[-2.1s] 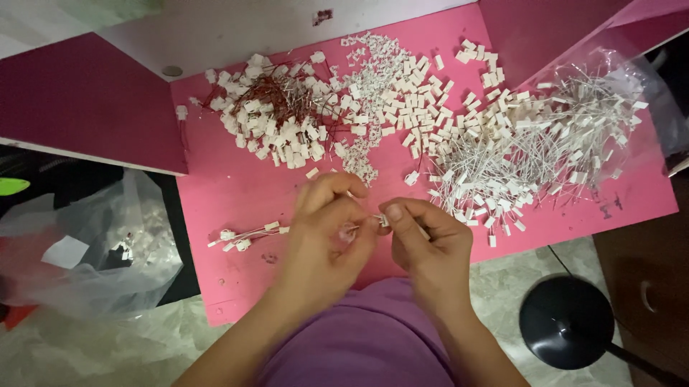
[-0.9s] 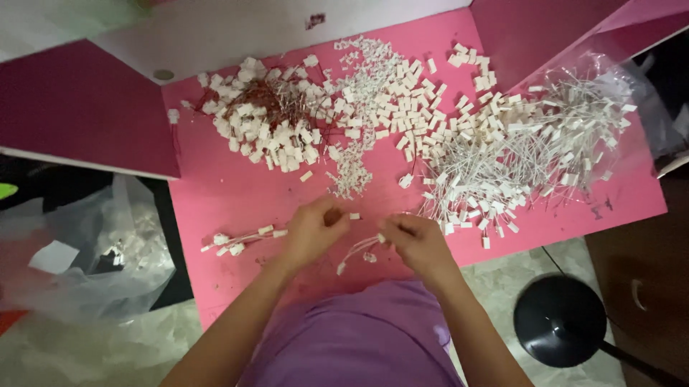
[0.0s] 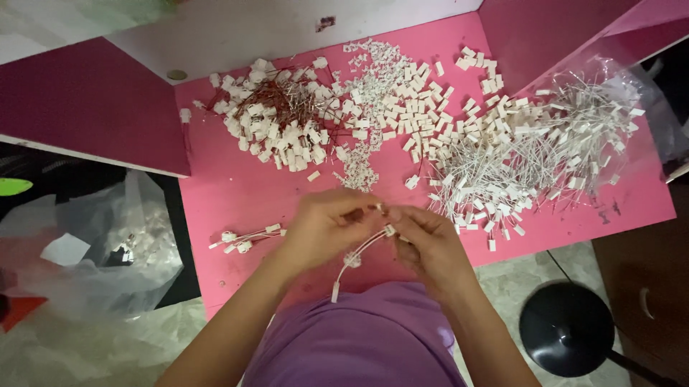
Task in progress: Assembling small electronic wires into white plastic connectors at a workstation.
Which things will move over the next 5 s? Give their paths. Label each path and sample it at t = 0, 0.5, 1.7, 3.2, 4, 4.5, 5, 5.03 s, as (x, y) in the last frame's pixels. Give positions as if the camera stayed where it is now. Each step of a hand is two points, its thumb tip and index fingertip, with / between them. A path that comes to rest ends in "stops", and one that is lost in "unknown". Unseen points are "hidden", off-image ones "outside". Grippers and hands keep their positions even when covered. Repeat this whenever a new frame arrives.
red and white wire assembly with white connectors: (357, 253) (384, 221) hidden (252, 232) stops
red wire with white plug: hidden hidden hidden (390, 207) (371, 256) (400, 222) (368, 251) (368, 251)
left hand: (375, 222)/(381, 206) (383, 232)/(386, 212) (300, 192)/(297, 179) (380, 204)/(394, 211) (405, 226)/(411, 236) (401, 235)/(409, 234) (393, 234)/(402, 239) (393, 232)/(400, 238)
right hand: (397, 213)/(384, 215) (404, 209)/(408, 216) (401, 223)/(403, 229) (388, 239)/(369, 243) (425, 210)/(414, 211) (417, 211)/(405, 217) (414, 211)/(402, 215) (413, 211)/(401, 214)

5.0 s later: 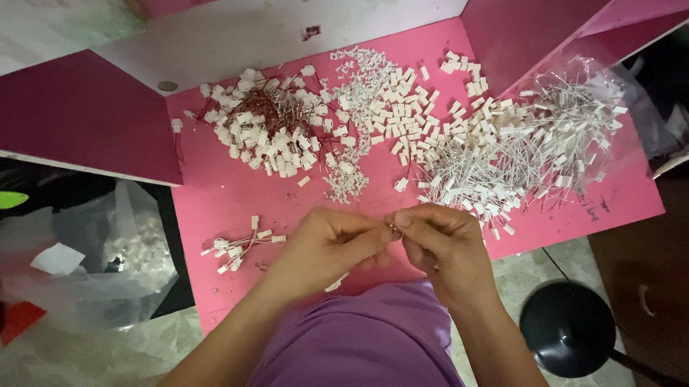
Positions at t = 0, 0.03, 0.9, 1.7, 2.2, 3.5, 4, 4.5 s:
red wire with white plug: (361, 259) (360, 259) (341, 262) (337, 277) (339, 274) (353, 239) (356, 229) (354, 255)
white plastic connector housing: hidden hidden (389, 235) (389, 243) (383, 236) (370, 232) (392, 228) (375, 242)
left hand: (385, 241)/(394, 246) (385, 239)/(393, 245) (364, 241)/(370, 245) (363, 263)/(364, 271) (363, 255)/(364, 263) (355, 244)/(354, 254) (302, 198)/(302, 196) (332, 204)/(333, 197)
right hand: (406, 218)/(393, 221) (405, 218)/(393, 220) (391, 247)/(374, 227) (397, 235)/(381, 226) (385, 236)/(378, 223) (375, 236)/(370, 220) (404, 223)/(395, 223) (378, 229)/(374, 234)

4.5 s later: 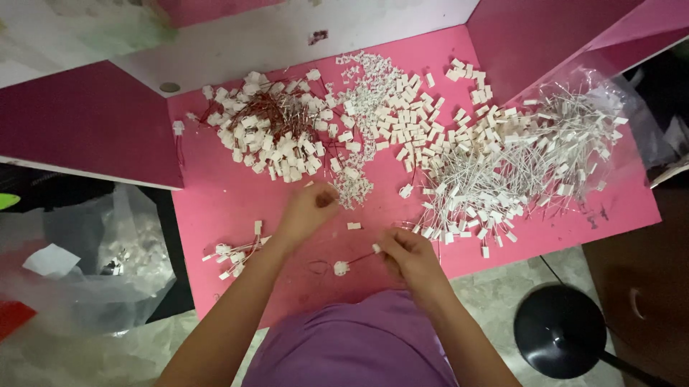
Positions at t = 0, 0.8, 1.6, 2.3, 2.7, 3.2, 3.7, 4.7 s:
red wire with white plug: (355, 261) (342, 277) (346, 279) (369, 243) (369, 255) (389, 270) (408, 256) (400, 288)
white wire with white connector: hidden hidden hidden hidden hidden hidden (438, 218) (364, 274)
white plastic connector housing: (377, 248) (376, 252) (379, 250) (378, 237) (378, 251) (415, 267) (439, 252) (428, 264)
left hand: (334, 208)/(335, 201) (368, 238)/(374, 235) (368, 240)/(370, 222) (367, 247)/(373, 229) (368, 256)/(375, 239) (419, 204)/(409, 212) (439, 218)/(434, 227) (395, 223)/(407, 227)
right hand: (380, 236)/(375, 241) (379, 237)/(370, 236) (386, 232)/(379, 239) (393, 226)/(396, 236) (393, 246)/(392, 252) (423, 260)/(415, 259) (450, 235)/(438, 235) (421, 248)/(407, 231)

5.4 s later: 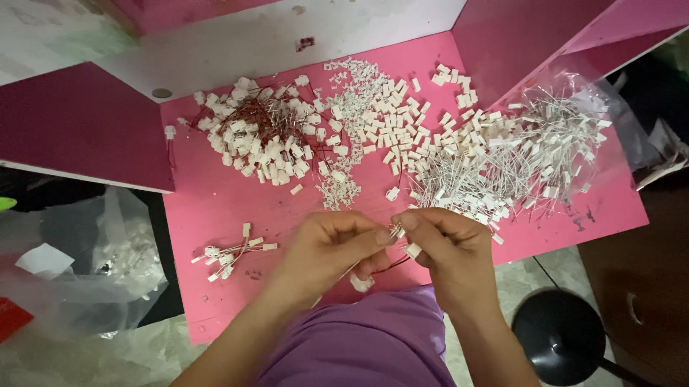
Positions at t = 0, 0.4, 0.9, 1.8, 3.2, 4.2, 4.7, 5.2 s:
red wire with white plug: (382, 271) (369, 271) (385, 250) (380, 241) (358, 242) (354, 240) (351, 256) (359, 236)
white wire with white connector: (350, 269) (376, 236) (379, 250) (373, 240) (349, 243) (350, 242) (339, 268) (352, 240)
white plastic connector housing: (412, 250) (402, 249) (399, 241) (389, 237) (374, 238) (368, 234) (374, 247) (373, 229)
left hand: (383, 237)/(391, 244) (374, 236)/(371, 247) (367, 257)/(359, 263) (376, 246)/(375, 245) (366, 240)/(360, 240) (357, 217)/(361, 212) (359, 227)/(369, 212) (365, 240)/(368, 221)
right hand: (410, 221)/(402, 217) (407, 223)/(395, 223) (412, 220)/(400, 231) (399, 219)/(388, 227) (384, 224)/(373, 233) (370, 218)/(359, 225) (373, 226)/(363, 227) (388, 216)/(386, 218)

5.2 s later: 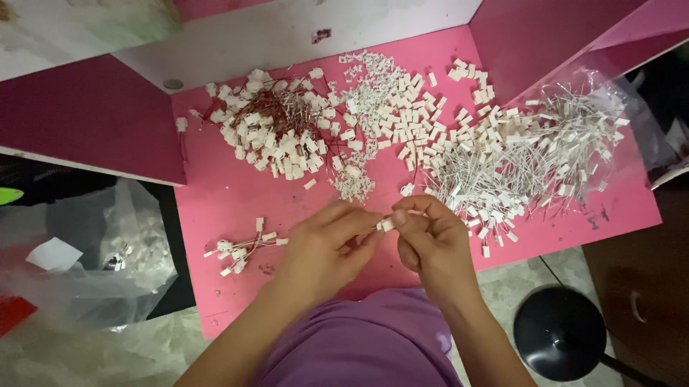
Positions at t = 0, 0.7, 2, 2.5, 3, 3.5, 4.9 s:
red wire with white plug: hidden hidden hidden hidden hidden (352, 211) (370, 216)
tangled bunch of red wires with white plugs: (271, 124) (271, 124) (275, 117) (280, 132) (282, 124) (283, 134) (283, 134)
left hand: (377, 236)/(381, 217) (384, 235)/(381, 222) (321, 174)/(313, 173) (305, 163)/(303, 158) (313, 174)/(316, 177) (341, 196)/(353, 193) (368, 229)/(376, 219)
right hand: (401, 213)/(399, 214) (401, 210)/(403, 218) (364, 207)/(354, 216) (348, 187)/(338, 199) (349, 192)/(343, 205) (357, 205)/(342, 221) (393, 206)/(384, 204)

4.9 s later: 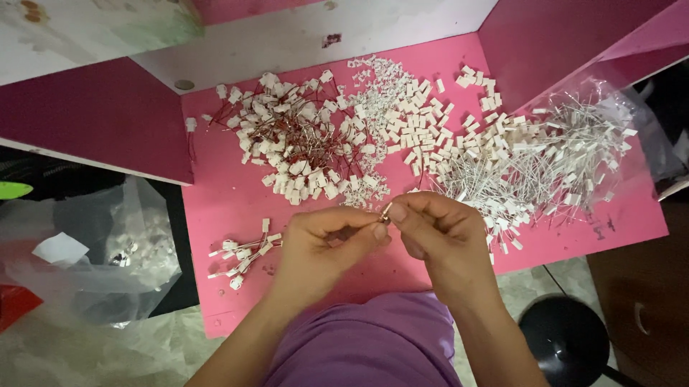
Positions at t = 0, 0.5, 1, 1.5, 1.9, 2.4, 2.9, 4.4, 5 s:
red wire with white plug: (377, 220) (377, 225) (372, 214) (325, 223) (342, 244) (343, 256) (365, 248) (369, 240) (369, 261)
white plastic connector housing: hidden hidden hidden (392, 230) (399, 232) (390, 233) (396, 242) (387, 236) (392, 254)
left hand: (374, 234)/(382, 224) (371, 235)/(379, 231) (367, 221)/(371, 222) (348, 220)/(350, 223) (351, 235)/(350, 238) (354, 242)/(352, 246) (359, 252)/(358, 255) (370, 241)/(367, 245) (340, 206)/(344, 204)
right hand: (400, 211)/(391, 209) (390, 218)/(380, 212) (393, 214)/(378, 207) (402, 207)/(383, 198) (406, 216)/(383, 209) (389, 241)/(374, 226) (399, 250)/(392, 232) (391, 242)/(378, 230) (402, 248)/(394, 246)

